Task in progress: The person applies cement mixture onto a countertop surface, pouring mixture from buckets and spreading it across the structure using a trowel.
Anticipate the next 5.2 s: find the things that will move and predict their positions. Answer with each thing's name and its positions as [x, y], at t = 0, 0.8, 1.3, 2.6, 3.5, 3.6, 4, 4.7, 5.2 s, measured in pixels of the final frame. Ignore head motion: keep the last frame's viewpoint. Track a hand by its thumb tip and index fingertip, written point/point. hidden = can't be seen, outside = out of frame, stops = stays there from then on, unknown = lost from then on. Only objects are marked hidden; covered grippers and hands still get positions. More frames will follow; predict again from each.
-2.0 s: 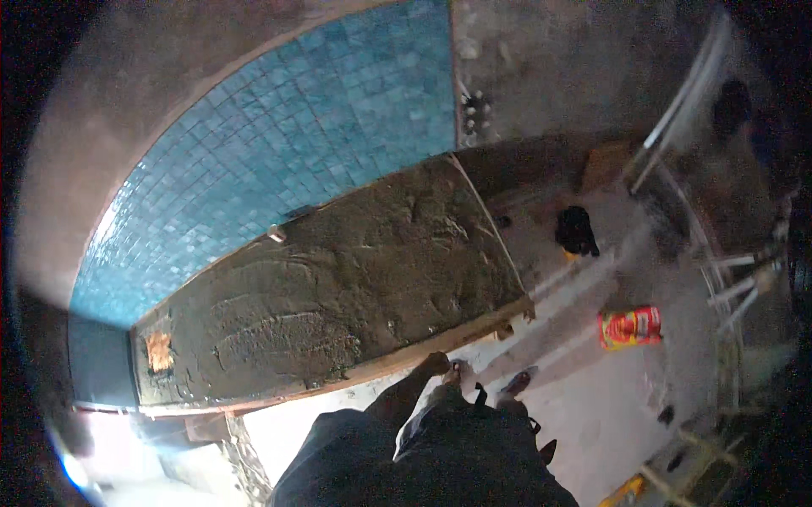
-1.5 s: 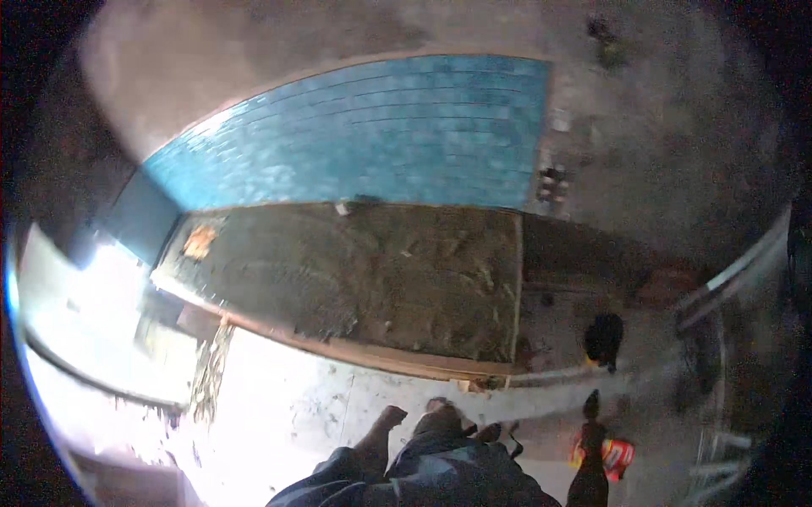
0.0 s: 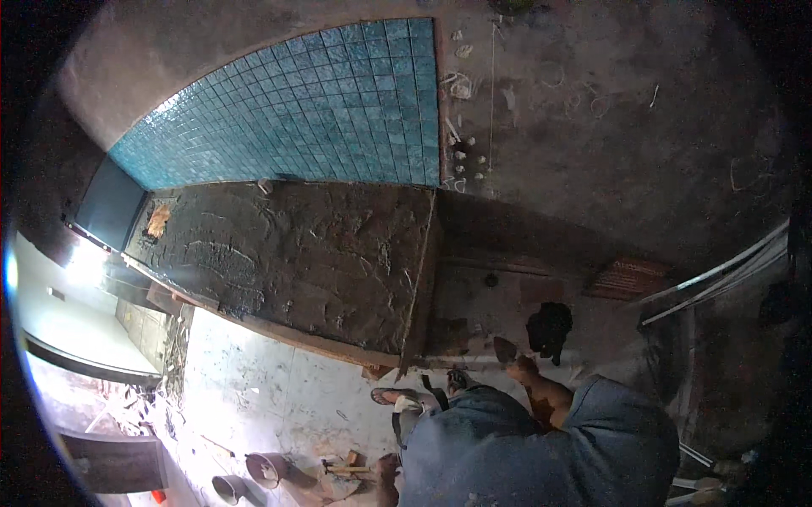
metal trowel: [507, 354] [496, 336] [496, 339] [495, 340] [482, 361] [480, 353] [458, 333] [479, 342] [482, 393]
left hand: [392, 453]/[394, 451] [408, 450]/[406, 446] [406, 448]/[404, 436] [391, 437]/[393, 433] [365, 457]/[367, 453] [365, 453]/[365, 449] [315, 448]/[316, 446] [361, 460]/[363, 459] [351, 429]/[348, 434]
right hand: [508, 368]/[515, 362] [503, 356]/[510, 350] [502, 359]/[510, 358] [501, 355]/[508, 353] [471, 378]/[487, 365] [474, 367]/[494, 353] [440, 343]/[471, 335] [470, 351]/[492, 334] [476, 405]/[498, 396]

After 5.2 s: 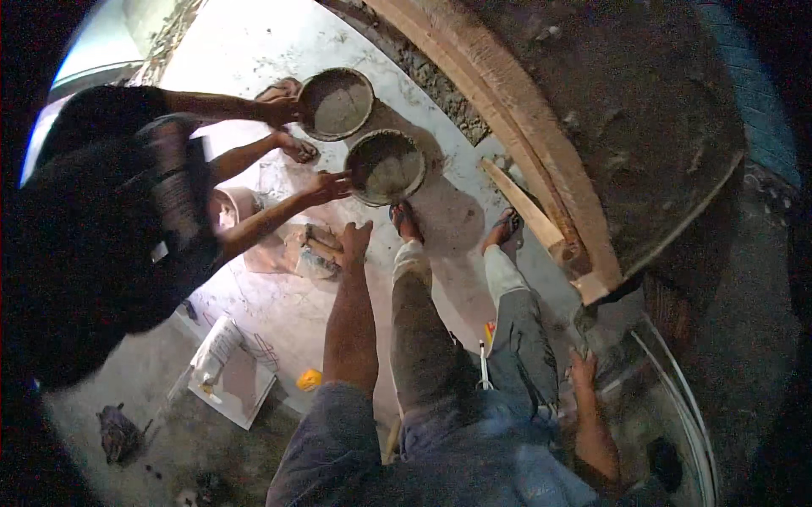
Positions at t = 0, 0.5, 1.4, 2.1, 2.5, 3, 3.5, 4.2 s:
metal trowel: [582, 332] [570, 352] [607, 186] [740, 184] [778, 187] hidden hidden hidden
cement bucket with wire handle: [386, 167] [385, 162] [490, 458] [737, 214] [719, 115] [686, 45] [724, 80] [663, 190]
left hand: [370, 226]/[355, 225] [375, 174]/[379, 184] unknown
right hand: [576, 347]/[585, 343] [560, 367]/[571, 366] [594, 275]/[564, 257] [741, 254]/[728, 223] [781, 213]/[757, 188] unknown

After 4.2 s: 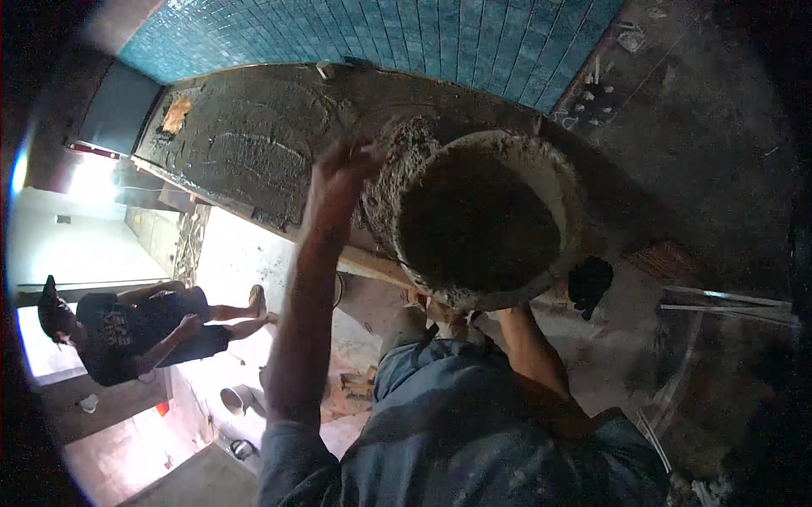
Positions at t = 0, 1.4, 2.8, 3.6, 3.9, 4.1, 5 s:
metal trowel: hidden hidden hidden [413, 208] [465, 157] [459, 151] [491, 136]
cement bucket with wire handle: [488, 221] [324, 258] [302, 256] [308, 237] [308, 239] [310, 240] [308, 246]
left hand: [386, 157]/[386, 151] [294, 230]/[302, 199] [269, 242]/[280, 213] [263, 233]/[269, 210] [262, 233]/[269, 213] [265, 233]/[270, 214] [257, 239]/[260, 223]
right hand: [499, 242]/[497, 236] [357, 265]/[352, 249] [352, 296]/[362, 297] [432, 231]/[438, 219] [460, 181]/[467, 174] [456, 182]/[460, 174] [501, 150]/[509, 159]

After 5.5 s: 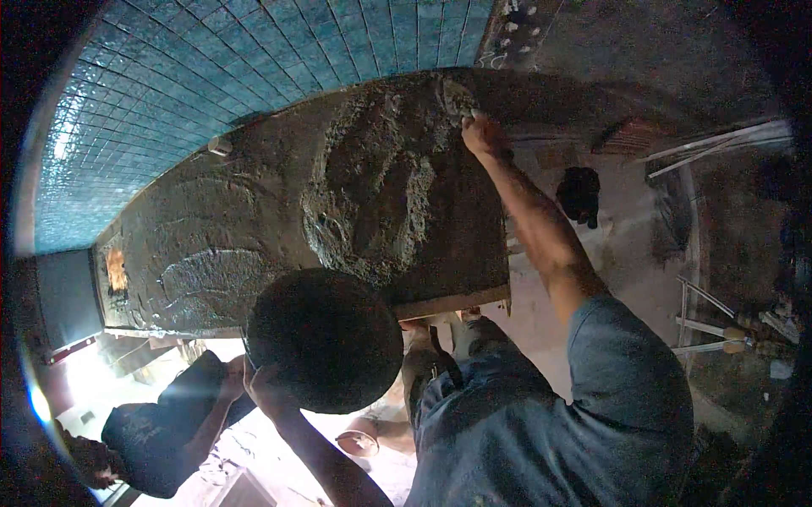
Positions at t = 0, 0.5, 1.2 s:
metal trowel: [461, 103] [377, 100] [395, 65]
cement bucket with wire handle: [324, 341] [327, 328] [317, 313]
left hand: [271, 370]/[261, 345] [270, 349]/[262, 325] [262, 348]/[256, 317]
right hand: [461, 120]/[469, 113] [375, 116]/[383, 120] [357, 117]/[366, 116]

